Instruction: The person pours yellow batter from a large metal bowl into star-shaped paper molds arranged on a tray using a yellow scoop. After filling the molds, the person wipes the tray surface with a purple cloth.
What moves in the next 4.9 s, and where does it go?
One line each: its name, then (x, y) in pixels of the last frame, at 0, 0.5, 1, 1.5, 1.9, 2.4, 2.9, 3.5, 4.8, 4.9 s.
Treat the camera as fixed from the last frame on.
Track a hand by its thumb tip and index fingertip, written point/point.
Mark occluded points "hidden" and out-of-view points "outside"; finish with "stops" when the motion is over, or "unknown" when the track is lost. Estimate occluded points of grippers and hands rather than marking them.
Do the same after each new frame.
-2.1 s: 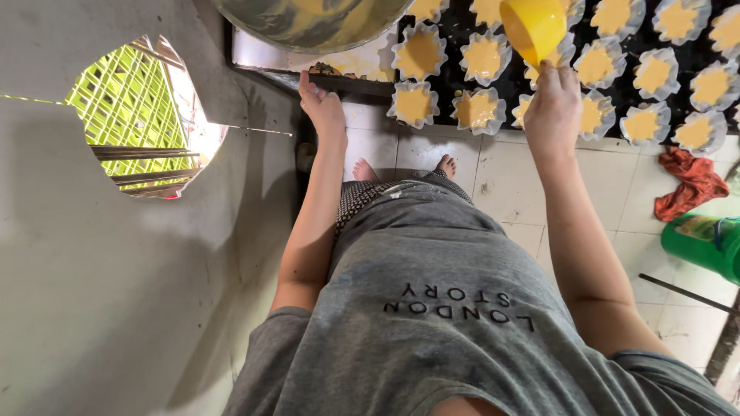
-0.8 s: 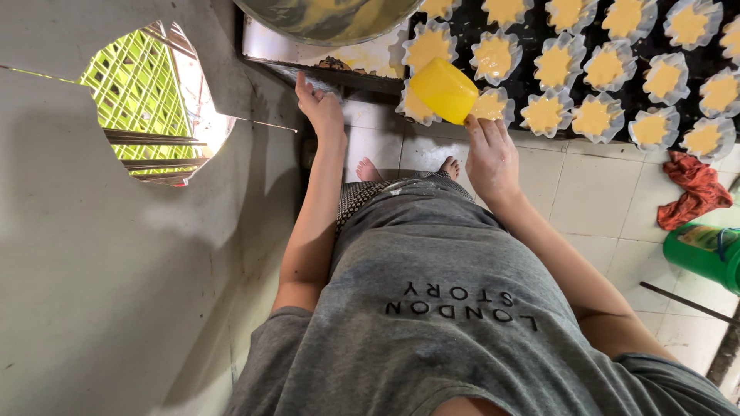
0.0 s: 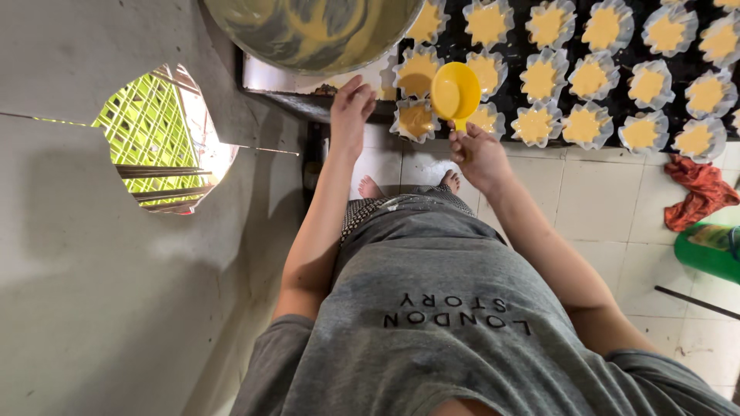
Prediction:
large metal mixing bowl: (313, 23) outside (299, 13) (287, 18) (285, 5) (286, 12) (286, 2) outside outside outside
yellow plastic scoop: (456, 92) (482, 71) (439, 52) (328, 40) (288, 55) (316, 93) (372, 54) (648, 129) outside outside
left hand: (363, 93)/(359, 80) (307, 46)/(301, 53) (229, 10)/(220, 11) (238, 45)/(220, 21) (228, 40)/(203, 11) (235, 36)/(205, 4) (214, 56)/(189, 30) (415, 68)/(410, 32) outside outside
right hand: (460, 133)/(453, 123) (492, 112)/(483, 103) (460, 90)/(454, 93) (342, 88)/(354, 74) (347, 75)/(339, 80) (356, 122)/(354, 116) (415, 86)/(402, 99) (672, 165)/(652, 167) outside outside

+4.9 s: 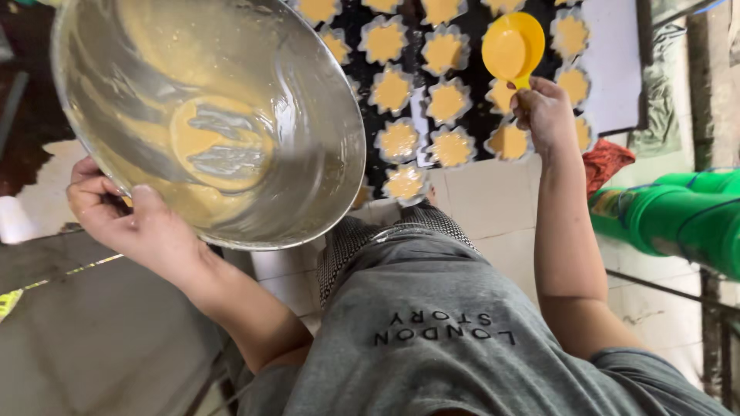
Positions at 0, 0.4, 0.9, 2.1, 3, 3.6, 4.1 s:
large metal mixing bowl: (208, 116) (283, 115) (336, 97) (378, 65) (396, 51) (410, 60) (403, 76)
yellow plastic scoop: (513, 47) (578, 18) (617, 9) hidden hidden outside hidden
left hand: (149, 188)/(126, 193) (237, 189)/(222, 192) (287, 170)/(274, 171) (327, 137)/(320, 138) (342, 125)/(337, 125) (353, 134)/(345, 129) (348, 151)/(341, 151)
right hand: (524, 91)/(515, 88) (586, 52)/(575, 46) (617, 51)/(607, 48) outside outside outside outside

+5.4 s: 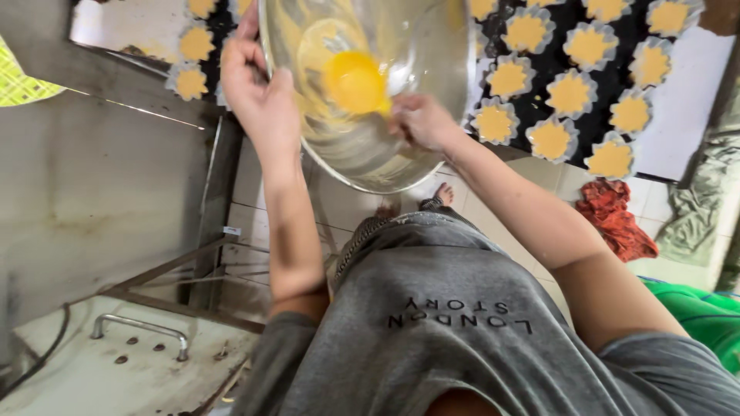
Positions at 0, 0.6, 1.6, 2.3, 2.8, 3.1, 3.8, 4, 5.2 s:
large metal mixing bowl: (372, 64) (332, 81) outside outside outside (498, 6) (278, 97) (209, 144) (25, 128)
yellow plastic scoop: (356, 83) (301, 132) hidden outside outside (733, 10) (561, 75) (400, 140) outside
left hand: (285, 70)/(268, 67) (235, 88)/(215, 88) (394, 36)/(382, 26) (464, 25)/(459, 12) (449, 42)/(445, 29) (426, 54)/(419, 43) (213, 174)/(189, 170) (152, 215)/(128, 218) outside
right hand: (400, 117)/(391, 119) (359, 159)/(345, 163) outside outside (705, 61)/(712, 36) (705, 51)/(703, 39) (561, 130)/(560, 126) (423, 177)/(412, 174) (358, 1)/(350, 4)

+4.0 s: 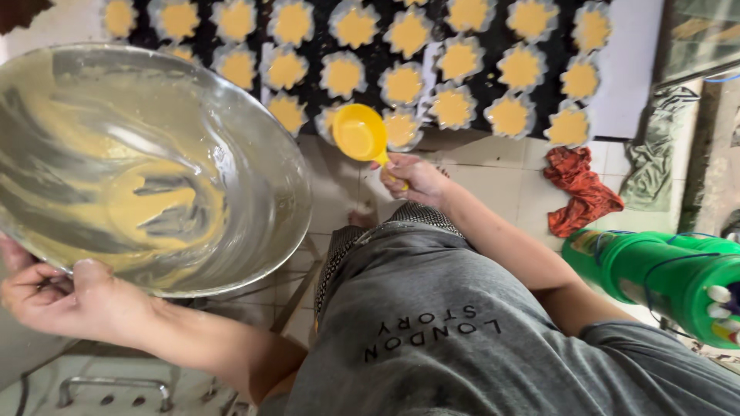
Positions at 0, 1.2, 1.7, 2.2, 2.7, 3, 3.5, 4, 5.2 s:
large metal mixing bowl: (145, 170) outside outside outside outside outside outside outside outside
yellow plastic scoop: (360, 133) outside outside (62, 24) outside outside outside (25, 71) outside
left hand: (92, 261)/(60, 270) outside unknown
right hand: (390, 168)/(378, 167) outside (167, 20)/(169, 22) (90, 38)/(95, 36) outside outside (21, 34)/(16, 40) (58, 86)/(57, 82) outside

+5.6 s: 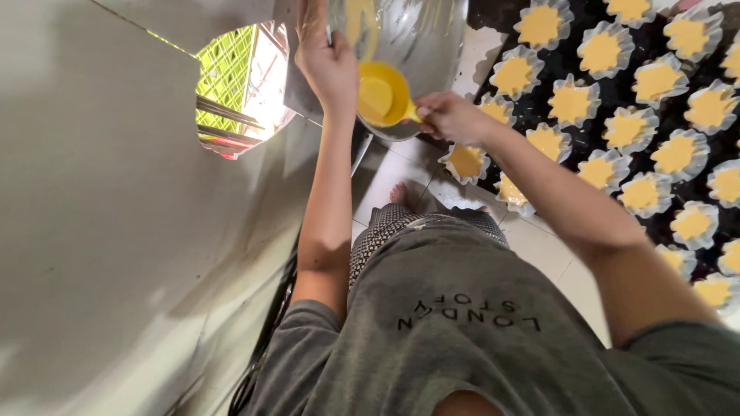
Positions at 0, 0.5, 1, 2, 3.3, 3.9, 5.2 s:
large metal mixing bowl: (402, 49) (377, 28) (374, 17) (371, 26) (385, 38) (395, 53) (386, 46)
yellow plastic scoop: (382, 95) (670, 107) outside (657, 133) outside (678, 124) outside
left hand: (330, 32)/outside (311, 68)/(284, 32) (306, 88)/(278, 64) (310, 99)/(279, 72) (322, 107)/(294, 77) (341, 138)/(341, 124) (318, 46)/(303, 29)
right hand: (417, 121)/(416, 128) (681, 157)/(685, 142) outside (637, 186)/(648, 170) (685, 178)/(703, 167) (659, 150)/(652, 160) outside

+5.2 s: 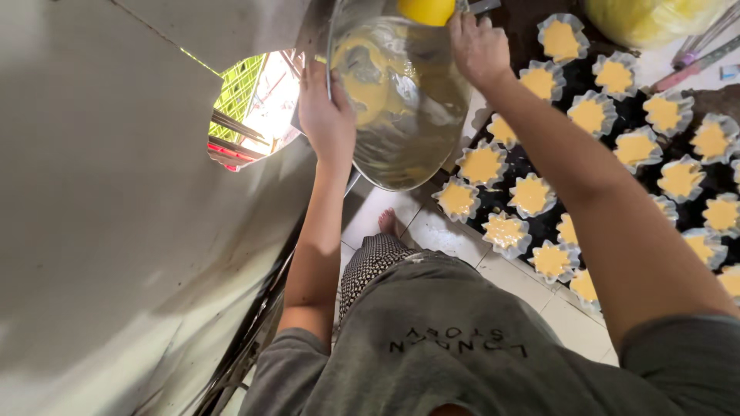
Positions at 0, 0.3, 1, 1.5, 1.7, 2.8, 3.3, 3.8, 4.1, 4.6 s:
large metal mixing bowl: (397, 87) (399, 66) (412, 74) (407, 97) (411, 93) (390, 89) (390, 93) (389, 90) (391, 88) (394, 94)
yellow plastic scoop: (427, 8) (394, 107) (397, 133) (461, 45) (414, 131) (557, 107) (559, 106) (537, 118) (538, 115) (467, 64)
left hand: (333, 77)/(321, 60) (337, 77)/(327, 60) (357, 81)/(349, 63) (352, 80)/(342, 59) (352, 82)/(343, 61) (320, 95)/(316, 98) (321, 102)/(317, 107) (323, 101)/(319, 104) (326, 101)/(321, 105) (331, 106)/(325, 98)
right hand: (463, 51)/(463, 15) (415, 126)/(410, 120) (422, 152)/(418, 144) (499, 79)/(496, 59) (442, 156)/(442, 152) (567, 167)/(570, 145) (580, 159)/(578, 142) (537, 165)/(543, 148) (537, 165)/(541, 150) (481, 105)/(481, 98)

